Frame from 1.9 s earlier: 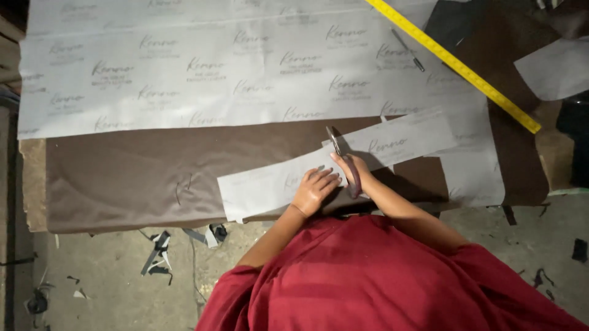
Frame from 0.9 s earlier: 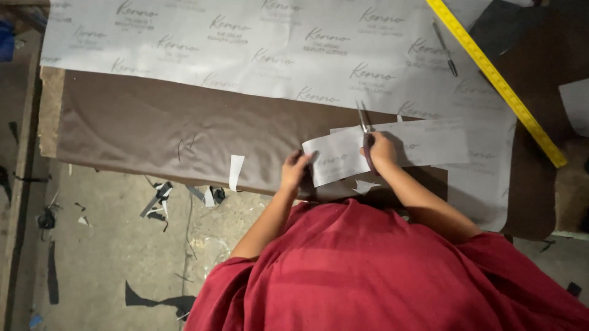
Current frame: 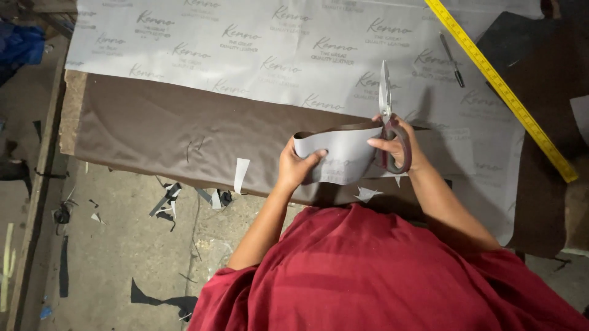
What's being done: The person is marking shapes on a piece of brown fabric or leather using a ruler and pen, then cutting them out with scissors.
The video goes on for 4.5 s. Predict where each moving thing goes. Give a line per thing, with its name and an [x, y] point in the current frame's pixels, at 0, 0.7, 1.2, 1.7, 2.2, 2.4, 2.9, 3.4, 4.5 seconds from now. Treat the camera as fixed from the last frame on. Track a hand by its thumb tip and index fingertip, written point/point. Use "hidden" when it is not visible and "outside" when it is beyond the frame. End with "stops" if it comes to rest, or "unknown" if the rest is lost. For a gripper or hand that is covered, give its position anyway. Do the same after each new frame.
maroon-handled scissors: [387, 121] [407, 112] [396, 131] [411, 157] [369, 196] [366, 195] [364, 194] [388, 185] [558, 131]
leather strip with white printed backing: [339, 154] [346, 150] [344, 160] [363, 173] [361, 166] [361, 168] [348, 166] [345, 173] outside
brown leather strip with white backing: [433, 152] [433, 152] [433, 152] [433, 152] [433, 152] [433, 152] [433, 152] [433, 152] [400, 147]
left hand: [325, 154]/[311, 142] [320, 150]/[307, 149] [329, 145]/[327, 142] [351, 165]/[342, 164] [350, 165]/[338, 149] [349, 167]/[338, 150] [336, 164]/[328, 143] [351, 172]/[347, 151] [354, 136]/[337, 129]
right hand: [367, 141]/[376, 118] [383, 131]/[394, 107] [372, 152]/[385, 128] [378, 167]/[400, 149] [355, 200]/[365, 184] [351, 197]/[362, 180] [351, 203]/[355, 193] [377, 194]/[382, 186] [543, 125]/[545, 131]

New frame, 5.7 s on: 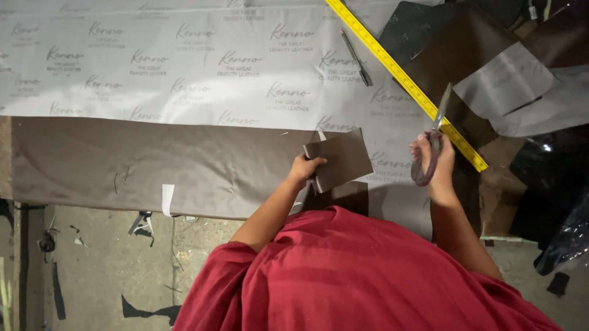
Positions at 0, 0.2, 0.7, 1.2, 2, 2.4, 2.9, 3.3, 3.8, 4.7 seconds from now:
maroon-handled scissors: [434, 134] [421, 137] [391, 129] [360, 136] [333, 154] [317, 161] [309, 167] [312, 173] [312, 177] [482, 124]
brown leather strip with white backing: [339, 159] [340, 155] [308, 142] [265, 146] [254, 160] [243, 164] [235, 166] [219, 172] [213, 178] hidden
left hand: [329, 159]/[319, 157] [323, 155]/[317, 149] [304, 147]/[297, 141] [277, 142]/[270, 141] [288, 141]/[285, 144] [283, 146]/[272, 135] [283, 147]/[269, 135] [275, 150]/[262, 128] [267, 162]/[262, 140] [311, 163]/[308, 150]
right hand: [419, 134]/[425, 133] [400, 141]/[413, 134] [364, 142]/[381, 125] [335, 147]/[352, 131] [307, 160]/[324, 144] [300, 164]/[309, 155] [297, 176]/[305, 160] [300, 186]/[306, 174] [298, 189]/[307, 176] [496, 116]/[475, 112]

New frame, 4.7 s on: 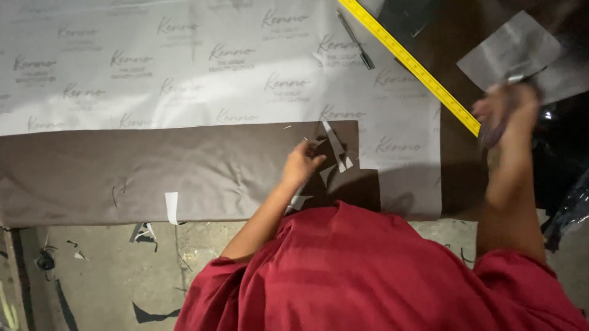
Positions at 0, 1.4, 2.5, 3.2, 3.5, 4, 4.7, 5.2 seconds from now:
maroon-handled scissors: [502, 101] [477, 106] [426, 106] [463, 52] [440, 107] [362, 125] [298, 163] [295, 159]
small brown leather piece with white backing: hidden [404, 162] [404, 141] [368, 131] [279, 129] [285, 156] [291, 146] [288, 146]
left hand: [325, 157]/[319, 144] [435, 141]/[436, 118] [451, 148]/[454, 141] [318, 128]/[314, 120] [268, 155]/[267, 145] [242, 165]/[258, 168] [271, 162]/[254, 160] [277, 156]/[273, 155]
right hand: [517, 92]/[494, 89] [475, 122]/[467, 110] [424, 121]/[417, 111] [447, 68]/[447, 60] [431, 118]/[430, 114] [348, 139]/[353, 127] [299, 170]/[291, 156] [297, 166]/[288, 152]

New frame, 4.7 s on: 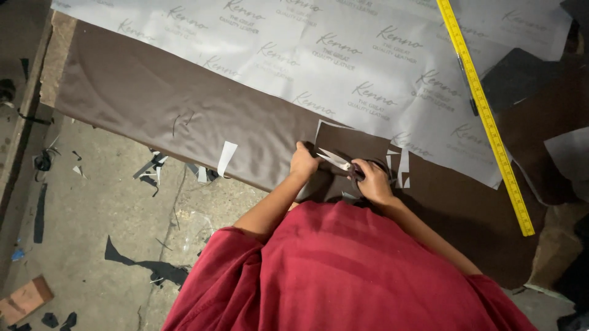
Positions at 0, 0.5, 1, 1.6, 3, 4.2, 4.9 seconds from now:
maroon-handled scissors: [353, 169] [353, 164] [391, 166] [390, 166] [398, 158] [416, 186] [432, 180]
small brown leather piece with white backing: [348, 152] [346, 150] [339, 94] [373, 100] [361, 167] [417, 125] [426, 143]
left hand: [323, 158]/[307, 149] [333, 155]/[327, 153] [316, 117]/[313, 122] [340, 124]/[330, 130] [352, 161]/[355, 152] [387, 124]/[379, 125] [405, 142]/[401, 139]
right hand: [350, 176]/[351, 159] [350, 172]/[351, 155] [374, 174]/[381, 161] [375, 172]/[375, 169] [386, 184]/[386, 157] [410, 192]/[409, 185] [437, 185]/[436, 188]

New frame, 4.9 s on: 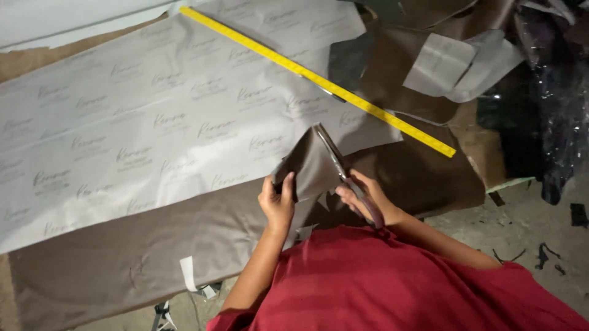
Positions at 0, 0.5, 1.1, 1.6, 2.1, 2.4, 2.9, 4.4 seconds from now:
maroon-handled scissors: [346, 179] [358, 162] [371, 171] stops
leather strip with white printed backing: [439, 65] [439, 65] [436, 66] [465, 80] [465, 29] [459, 53] [449, 0] hidden
small brown leather piece with white backing: [306, 165] [314, 168] [318, 163] [325, 167] [310, 164] [300, 166] [297, 162] [301, 156]
grey-backed leather offcut: [488, 66] [488, 66] [488, 66] [488, 66] [485, 41] [425, 48] outside hidden
left hand: [292, 175]/[286, 176] [297, 176]/[290, 177] [302, 179]/[288, 158] [312, 180]/[315, 169] [300, 180]/[301, 168] [283, 181]/[285, 166] [283, 178]/[285, 166] [288, 175]/[291, 159]
right hand: [337, 188]/[343, 189] [358, 166]/[361, 153] [456, 60]/[459, 61] [490, 73]/[496, 73] [489, 20]/[505, 8] [482, 47]/[496, 45] outside [445, 3]/[442, 5]

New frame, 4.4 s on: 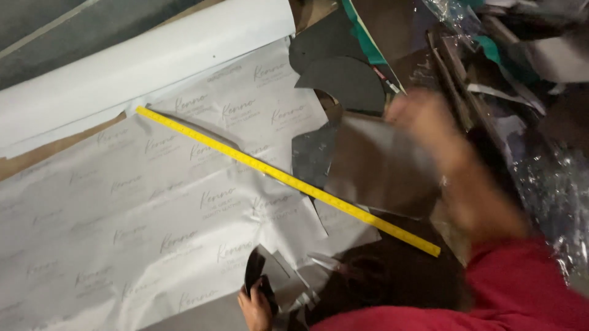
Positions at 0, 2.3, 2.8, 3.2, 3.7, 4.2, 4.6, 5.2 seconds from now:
small brown leather piece with white backing: [267, 276] [289, 292] [289, 292] [289, 292] [289, 292] [289, 292] [289, 302] [279, 297]
long yellow ruler: [287, 179] [287, 179] [287, 179] [287, 179] [287, 179] [287, 179] [297, 190] [246, 226]
large brown leather panel: [382, 165] [382, 165] [382, 165] [386, 174] [418, 100] hidden hidden hidden
taupe leather scrap: hidden [495, 197] outside [587, 66] [587, 66] hidden hidden hidden
left hand: [258, 290]/[259, 273] outside unknown
right hand: [395, 111]/[393, 116] [493, 221]/[503, 218] outside [413, 153]/[416, 136] [499, 110]/[510, 94] unknown

